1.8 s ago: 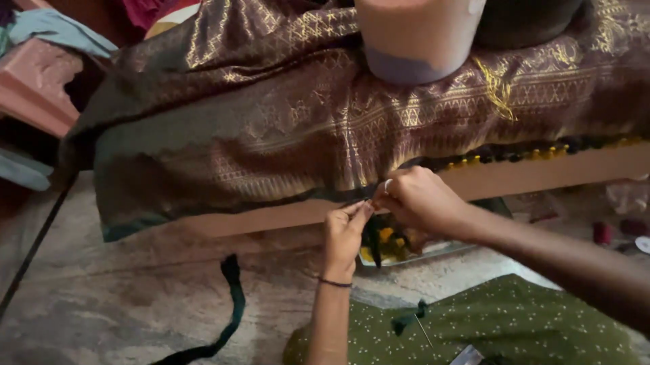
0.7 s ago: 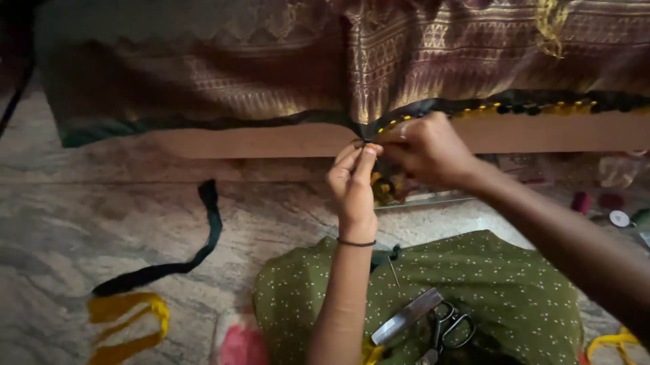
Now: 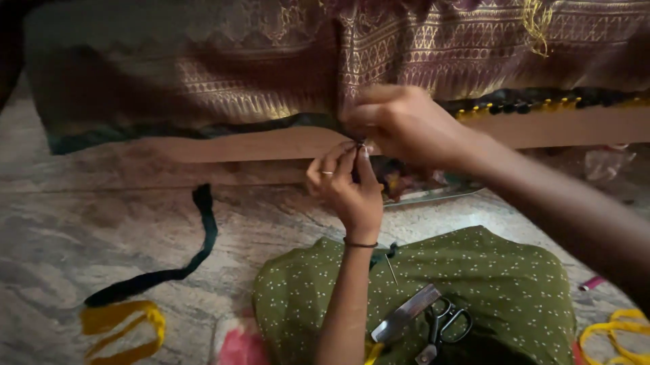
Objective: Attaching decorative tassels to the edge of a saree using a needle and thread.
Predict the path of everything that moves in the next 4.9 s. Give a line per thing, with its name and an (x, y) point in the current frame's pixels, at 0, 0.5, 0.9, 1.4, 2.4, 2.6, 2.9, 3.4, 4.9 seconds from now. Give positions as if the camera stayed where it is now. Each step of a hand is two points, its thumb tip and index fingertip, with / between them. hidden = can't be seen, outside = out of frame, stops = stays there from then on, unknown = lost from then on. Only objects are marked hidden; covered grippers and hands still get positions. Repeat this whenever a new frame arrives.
maroon and gold saree with green border: (340, 61) (343, 62) (352, 51) (350, 48) (350, 51) (353, 50) (350, 49) (358, 45) (356, 47)
dark green thread bundle with needle: (356, 172) (352, 174) hidden hidden (361, 159) (363, 164) (371, 155) (385, 186) (387, 167)
short gold thread strand: hidden hidden hidden hidden (350, 179) (381, 143) (386, 137) (358, 130) (391, 146)
left hand: (364, 152)/(361, 148) (367, 154)/(371, 152) (366, 155)/(362, 148) (366, 152)/(374, 155) (378, 147)/(374, 151) (384, 149)/(379, 151) (391, 159)/(391, 143) (378, 145)/(379, 145) (383, 145)/(383, 149)
right hand: (360, 134)/(360, 131) (396, 157)/(379, 143) (355, 136)/(356, 133) (388, 162)/(382, 150) (389, 148)/(381, 146) (391, 139)/(385, 142) (390, 138)/(384, 143) (390, 156)/(394, 154) (398, 156)/(398, 155)

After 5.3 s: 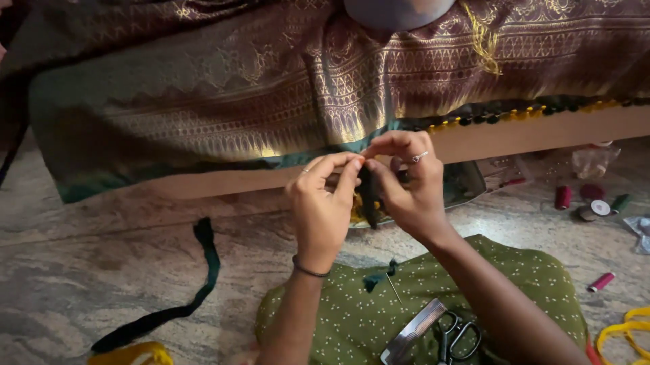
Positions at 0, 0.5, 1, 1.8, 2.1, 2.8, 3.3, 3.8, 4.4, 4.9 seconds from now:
maroon and gold saree with green border: (320, 77) (320, 78) (326, 79) (337, 72) (344, 70) (367, 90) stops
dark green thread bundle with needle: (368, 198) (360, 186) (368, 202) (371, 186) (373, 184) (333, 162) (341, 165) (344, 185) (344, 196) (345, 189)
black-handled scissors: (453, 345) (453, 345) (453, 345) (453, 345) (453, 345) (453, 345) (459, 364) outside (496, 332) (491, 247)
short gold thread strand: (363, 158) (369, 172) (376, 187) (358, 158) (370, 141) (348, 151) (335, 158) (329, 165) (329, 170) (332, 171)
left hand: (359, 161)/(357, 156) (353, 162)/(345, 159) (350, 162)/(344, 159) (343, 151)/(353, 158) (359, 147)/(368, 169) (342, 164)/(325, 156) (351, 156)/(331, 169) (330, 170)/(326, 176) (319, 178)/(323, 176) (322, 179)/(325, 182)
right hand: (373, 160)/(376, 149) (359, 162)/(359, 150) (363, 160)/(358, 150) (388, 145)/(388, 143) (383, 140)/(383, 141) (467, 336)/(473, 333) (459, 332)/(439, 323) (506, 364)/(484, 350) (500, 342)/(484, 332) (472, 276)/(464, 272)

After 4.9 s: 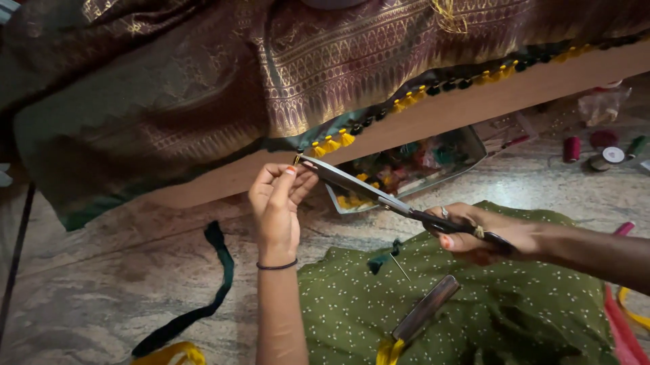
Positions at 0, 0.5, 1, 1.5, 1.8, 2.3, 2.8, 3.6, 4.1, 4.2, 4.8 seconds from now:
maroon and gold saree with green border: (279, 73) (279, 73) (271, 69) (266, 63) (279, 69) (270, 79) stops
dark green thread bundle with needle: (311, 175) (307, 170) (304, 166) (316, 189) (321, 176) (326, 211) (314, 190) (315, 191) (323, 200) (339, 189) (374, 206)
black-handled scissors: (401, 208) (389, 206) (393, 225) (430, 157) (430, 141) (411, 140) (384, 139) (403, 157) hidden hidden hidden
left hand: (288, 168)/(291, 171) (293, 169)/(291, 172) (297, 150)/(294, 144) (303, 142)/(315, 141) (311, 148)/(323, 150) (315, 168)/(328, 164) (314, 170)/(327, 170) (315, 169)/(326, 168) (325, 167)/(339, 164) (331, 163)/(347, 160) (358, 171)/(369, 168)
right hand: (446, 242)/(445, 240) (431, 240)/(440, 242) (447, 250)/(454, 249) (468, 193)/(476, 176) (471, 182)/(471, 157) (459, 177)/(459, 147) (439, 167)/(442, 148) (466, 191)/(468, 174) (514, 331)/(503, 320) (470, 302)/(464, 281) (378, 264)/(373, 251)

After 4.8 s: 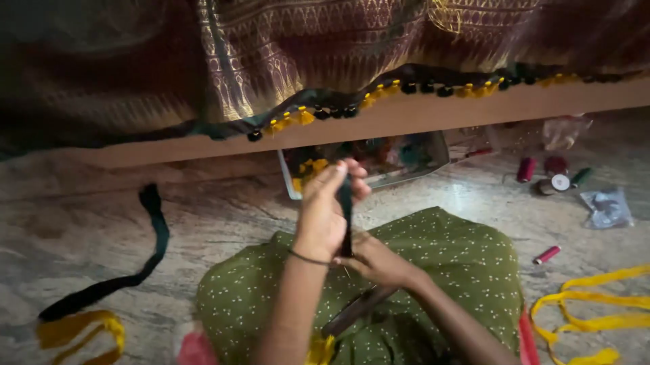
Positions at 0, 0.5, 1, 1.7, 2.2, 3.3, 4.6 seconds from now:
maroon and gold saree with green border: (249, 59) (249, 59) (249, 59) (219, 45) (225, 41) (228, 46) (236, 33)
dark green thread bundle with needle: (345, 211) (459, 259) (449, 272) stops
left hand: (338, 166)/(350, 165) (308, 161)/(304, 163) (229, 132)/(242, 140) (253, 134)/(262, 131) (265, 139)/(265, 135) (240, 136)/(247, 130) (267, 139)/(271, 133)
right hand: (347, 264)/(345, 249) (520, 296)/(540, 247) (319, 188)/(319, 175) (301, 130)/(298, 124) (283, 125)/(286, 121) (284, 132)/(283, 128) (347, 98)/(342, 95)

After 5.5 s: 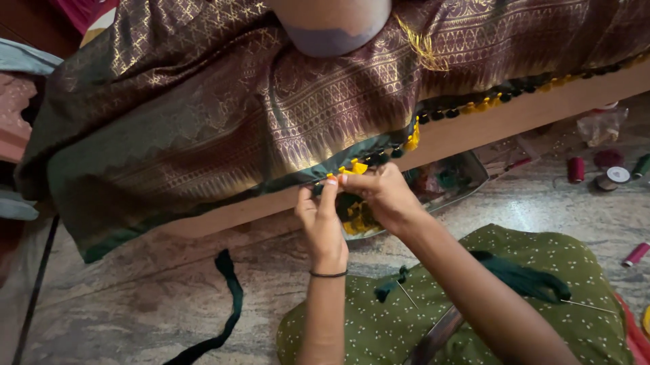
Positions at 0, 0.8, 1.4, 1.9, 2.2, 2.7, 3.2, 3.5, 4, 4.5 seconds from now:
maroon and gold saree with green border: (295, 103) (298, 100) (348, 104) (382, 98) (407, 86) (404, 74) (400, 60) (398, 51) (403, 54) (420, 62)
left hand: (331, 181)/(329, 176) (347, 189)/(365, 182) outside outside outside outside outside (468, 100)/(451, 62) (513, 128)/(502, 95) (428, 161)/(415, 148)
right hand: (345, 176)/(341, 173) (487, 106)/(488, 104) outside outside outside unknown

